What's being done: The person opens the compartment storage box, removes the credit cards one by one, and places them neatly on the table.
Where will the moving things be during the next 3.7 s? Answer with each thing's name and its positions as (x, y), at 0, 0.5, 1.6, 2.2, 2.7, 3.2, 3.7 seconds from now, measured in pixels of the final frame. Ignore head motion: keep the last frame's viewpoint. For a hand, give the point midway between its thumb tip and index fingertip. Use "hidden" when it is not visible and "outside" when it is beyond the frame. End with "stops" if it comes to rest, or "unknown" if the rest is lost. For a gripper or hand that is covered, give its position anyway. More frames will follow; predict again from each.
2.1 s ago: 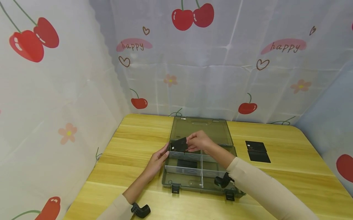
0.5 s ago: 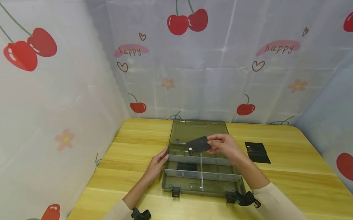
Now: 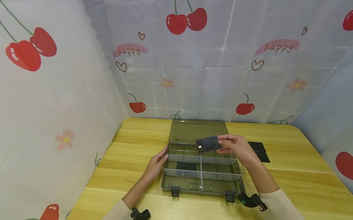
black credit card: (208, 144) (220, 140) (242, 132) (251, 130) (259, 130) (264, 130) (265, 132)
right hand: (220, 140) (232, 137) (253, 130) (264, 128) (272, 128) (275, 130) (276, 132)

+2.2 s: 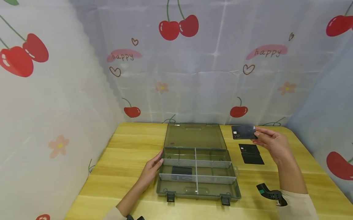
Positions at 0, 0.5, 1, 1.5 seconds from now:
black credit card: (244, 132) (251, 132) (256, 132) (258, 133)
right hand: (256, 130) (264, 130) (267, 132) (268, 134)

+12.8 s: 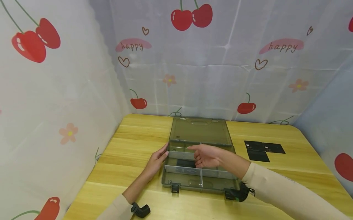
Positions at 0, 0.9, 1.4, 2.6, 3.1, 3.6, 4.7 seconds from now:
black credit card: (186, 165) (180, 165) (178, 164) (176, 162) (174, 160) (174, 161) (180, 157)
right hand: (194, 152) (191, 154) (189, 155) (187, 154) (182, 154) (182, 155) (189, 151)

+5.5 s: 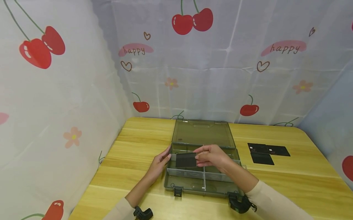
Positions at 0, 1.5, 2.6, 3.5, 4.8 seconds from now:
black credit card: (187, 160) (199, 158) (214, 157) (230, 154) (256, 145)
right hand: (197, 154) (209, 153) (224, 151) (240, 149) (269, 141)

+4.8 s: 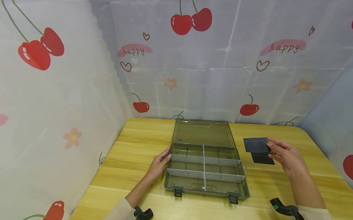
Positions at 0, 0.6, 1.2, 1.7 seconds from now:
black credit card: (256, 145) (265, 144) (272, 144) (277, 148)
right hand: (269, 141) (277, 140) (283, 142) (288, 145)

